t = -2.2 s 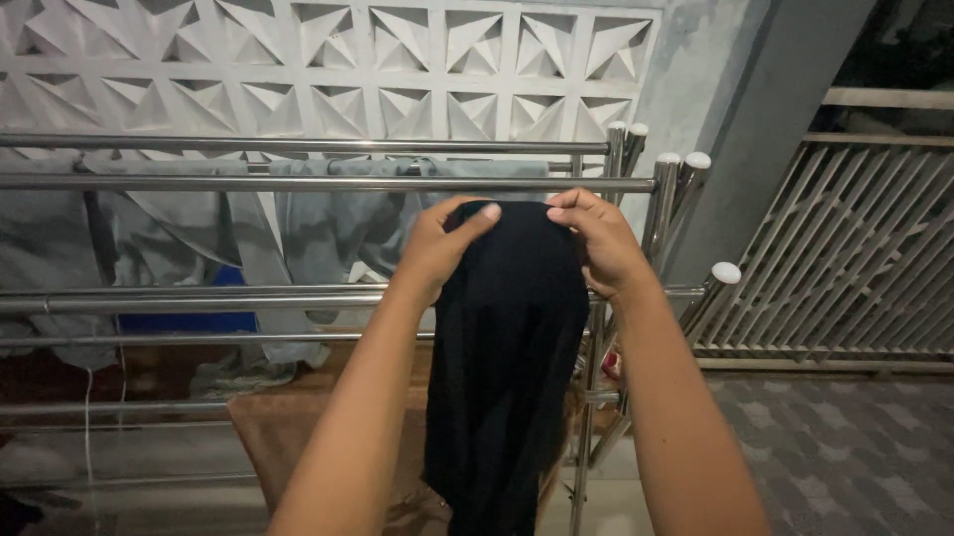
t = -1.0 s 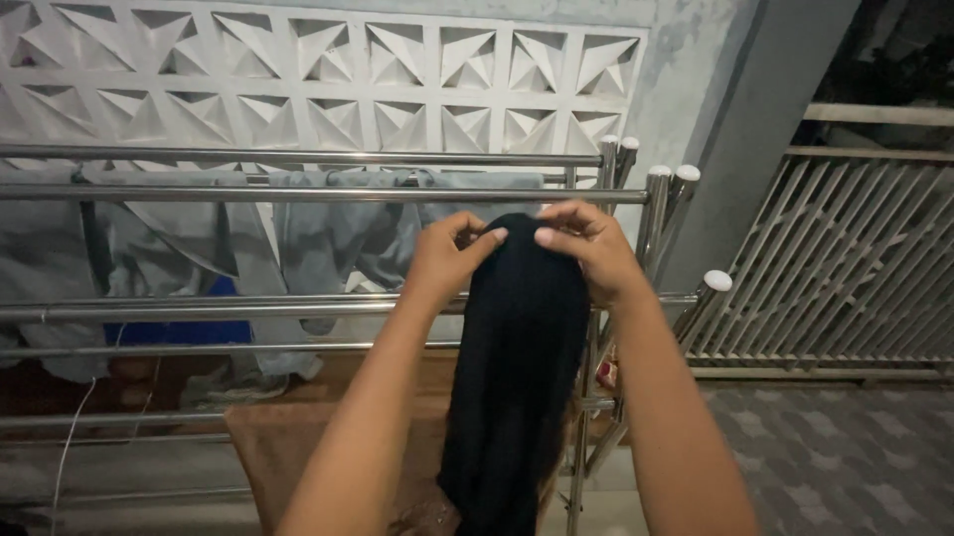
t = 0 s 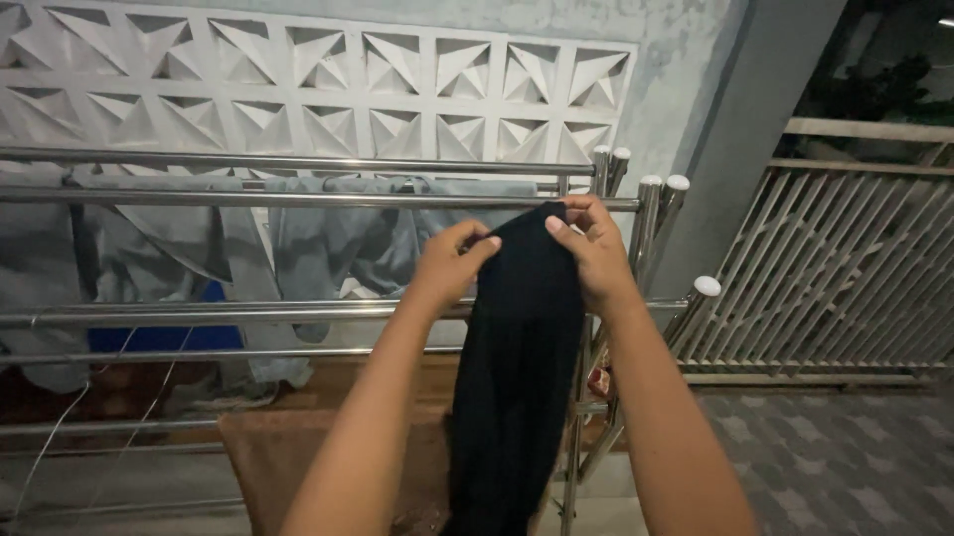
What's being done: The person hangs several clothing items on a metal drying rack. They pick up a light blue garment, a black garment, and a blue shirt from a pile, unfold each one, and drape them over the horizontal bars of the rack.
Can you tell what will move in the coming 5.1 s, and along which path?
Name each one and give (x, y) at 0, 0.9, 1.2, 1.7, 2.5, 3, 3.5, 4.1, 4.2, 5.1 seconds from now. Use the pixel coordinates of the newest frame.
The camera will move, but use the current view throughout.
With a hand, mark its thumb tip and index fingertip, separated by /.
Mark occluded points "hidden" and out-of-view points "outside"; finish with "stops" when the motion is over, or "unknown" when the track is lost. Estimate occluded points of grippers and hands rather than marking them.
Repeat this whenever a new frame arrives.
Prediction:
black long-sleeved top: (519, 369) (497, 375) (516, 372) (514, 367) (530, 369) (536, 366) (520, 378) (520, 376) (519, 377) (512, 379)
left hand: (494, 240)/(490, 237) (505, 242)/(497, 246) (498, 240)/(497, 246) (511, 258)/(501, 251) (515, 249)/(507, 260) (529, 276)/(504, 277) (524, 252)/(515, 250) (518, 244)/(515, 252) (517, 242)/(514, 248) (512, 251)/(509, 252)
right hand: (545, 221)/(554, 204) (518, 257)/(522, 232) (548, 237)/(552, 212) (535, 226)/(534, 223) (563, 211)/(562, 198) (563, 215)/(572, 199) (525, 249)/(530, 240) (543, 233)/(533, 224) (520, 249)/(518, 242) (518, 260)/(521, 241)

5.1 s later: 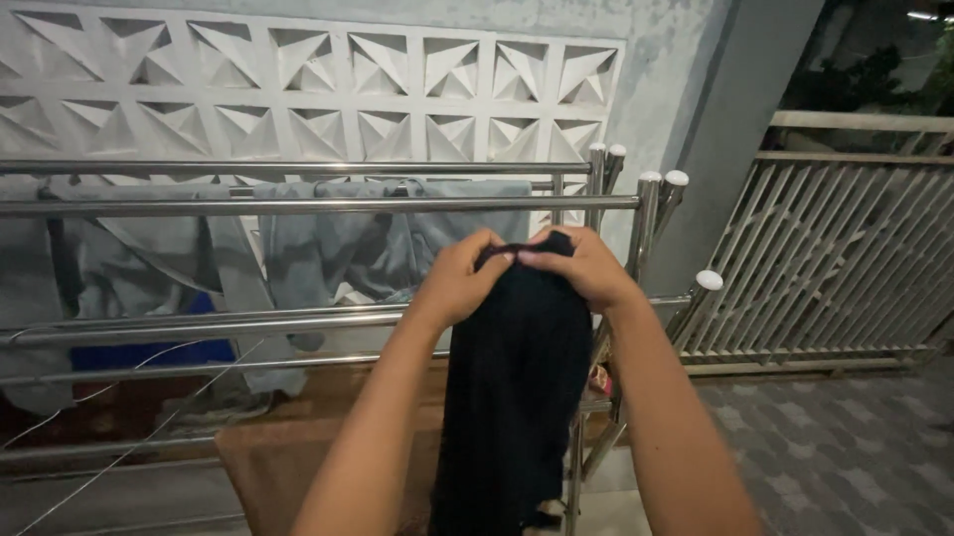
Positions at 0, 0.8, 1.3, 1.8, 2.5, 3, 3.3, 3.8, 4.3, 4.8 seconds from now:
black long-sleeved top: (513, 384) (521, 379) (535, 377) (515, 368) (523, 371) (525, 382) (518, 381) (508, 389) (431, 316) (454, 182)
left hand: (508, 255)/(505, 255) (515, 258)/(513, 255) (509, 245)/(506, 236) (519, 282)/(517, 243) (520, 292)/(510, 259) (488, 236)/(490, 244) (506, 296)/(495, 240) (359, 354)/(370, 331) (163, 111)/(204, 79) outside
right hand: (514, 264)/(516, 243) (524, 239)/(529, 241) (557, 225)/(562, 227) (601, 196)/(595, 199) (562, 203)/(554, 210) (513, 278)/(515, 244) (564, 239)/(561, 231) (625, 224)/(609, 217) (794, 149)/(761, 161) (596, 90)/outside

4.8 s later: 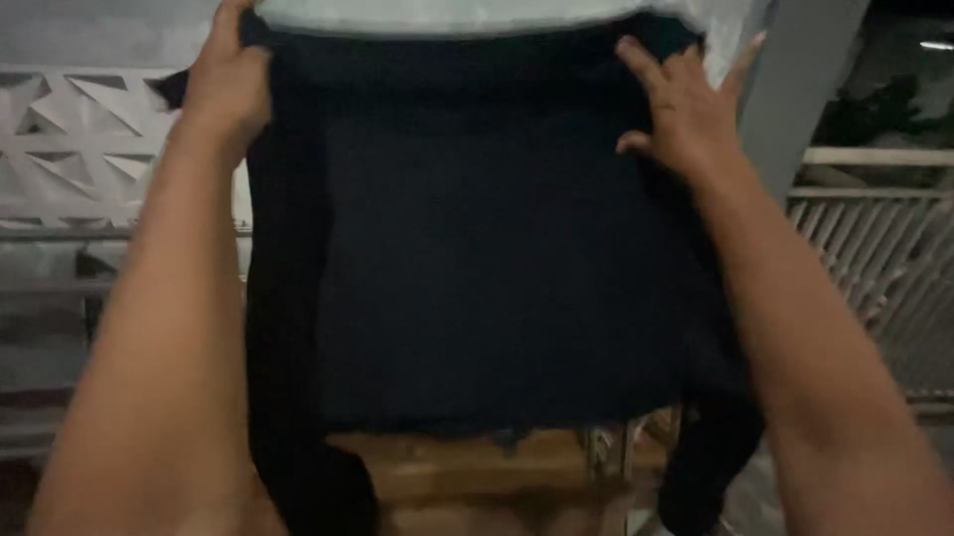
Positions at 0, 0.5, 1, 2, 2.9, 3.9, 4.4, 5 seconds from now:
black long-sleeved top: (492, 238) (484, 281) (496, 309) (451, 306) (451, 266) (442, 286) (447, 298) (455, 301)
left hand: (256, 62)/(275, 5) (371, 226)/(341, 190) (369, 278)/(360, 256) (350, 234)/(309, 252) (236, 163)/(241, 175) (223, 184)/(215, 181) (258, 201)/(256, 204) (424, 250)/(427, 236)
right hand: (636, 143)/(622, 54) (577, 198)/(562, 165) (614, 274)/(601, 256) (568, 263)/(604, 253) (616, 160)/(624, 157) (619, 181)/(625, 183) (602, 206)/(619, 204) (563, 241)/(560, 223)

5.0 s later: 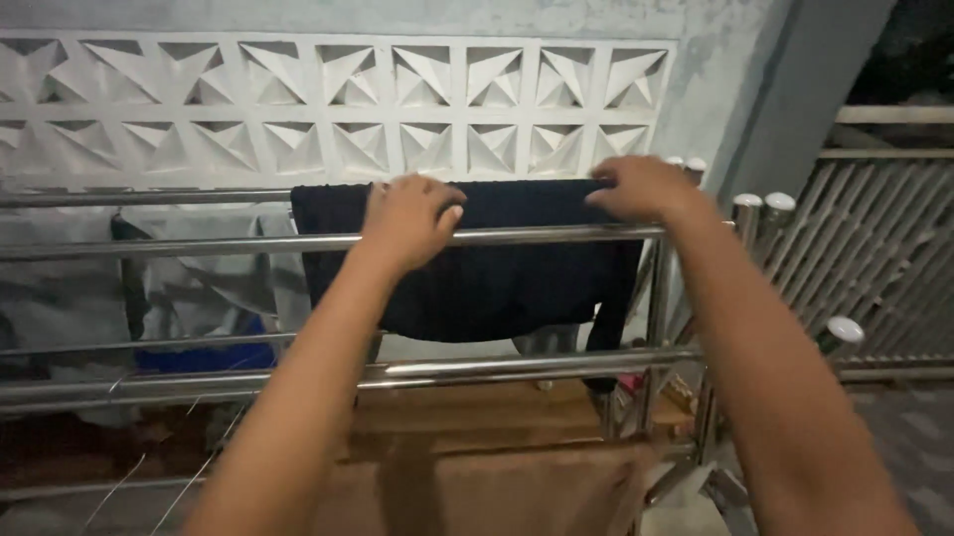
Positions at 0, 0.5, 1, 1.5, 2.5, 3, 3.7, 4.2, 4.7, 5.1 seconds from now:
black long-sleeved top: (477, 265) (459, 258) stops
left hand: (455, 209)/(457, 195) (461, 298)/(447, 254) (388, 434)/(377, 373) outside unknown
right hand: (597, 197)/(592, 180) (541, 299)/(543, 223) (553, 292)/(558, 245) outside outside outside outside outside outside outside

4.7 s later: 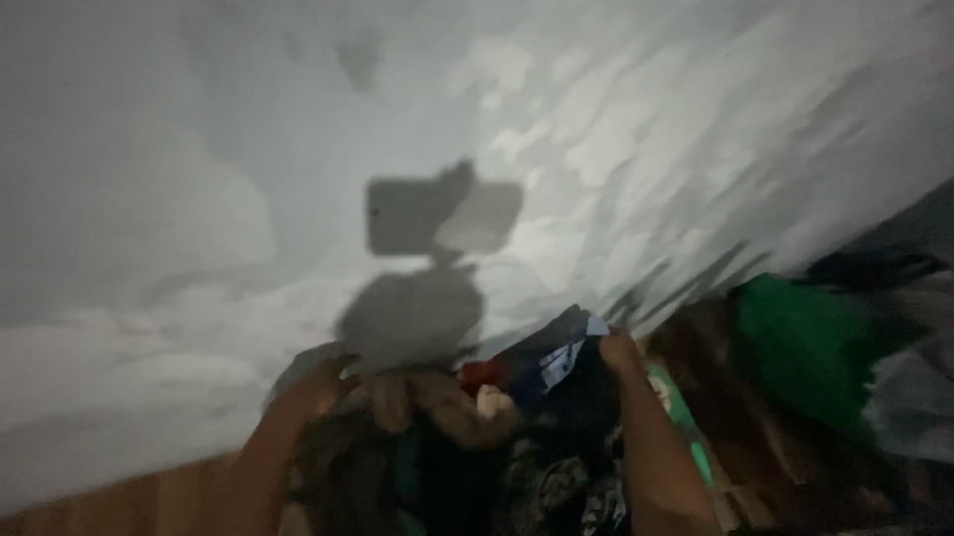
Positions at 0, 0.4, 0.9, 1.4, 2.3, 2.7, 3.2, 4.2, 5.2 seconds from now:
light blue and navy collared shirt: (563, 360) (683, 368) outside outside outside outside outside outside outside
left hand: (366, 377)/(366, 354) (466, 394)/(463, 365) (674, 473)/(672, 396) outside outside outside unknown
right hand: (601, 337)/(606, 338) (802, 293)/(818, 278) outside unknown

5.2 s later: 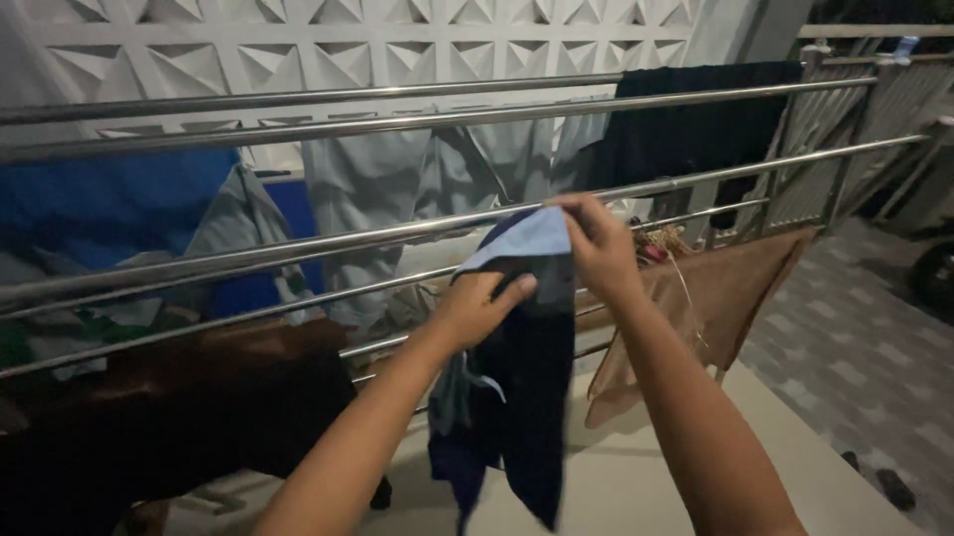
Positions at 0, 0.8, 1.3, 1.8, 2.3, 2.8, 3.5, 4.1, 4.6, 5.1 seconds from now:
light blue and navy collared shirt: (510, 365) (479, 329) (480, 315) (538, 316) (544, 309) (476, 321) (463, 310) (537, 313) (521, 301) (482, 303)
left hand: (517, 277)/(523, 275) (471, 161)/(473, 152) (452, 167)/(451, 175) (493, 280)/(493, 271) (521, 360)/(481, 322) (365, 383)/(339, 372) (251, 321)/(234, 335) (551, 243)/(512, 247) (461, 173)/(464, 175) (487, 205)/(487, 184)
right hand: (559, 215)/(552, 203) (518, 186)/(518, 173) (502, 203)/(506, 185) (518, 167)/(513, 161) (529, 152)/(524, 158) (529, 138)/(528, 136) (531, 135)/(528, 137) (520, 154)/(515, 145) (535, 141)/(522, 135) (521, 140)/(514, 148)

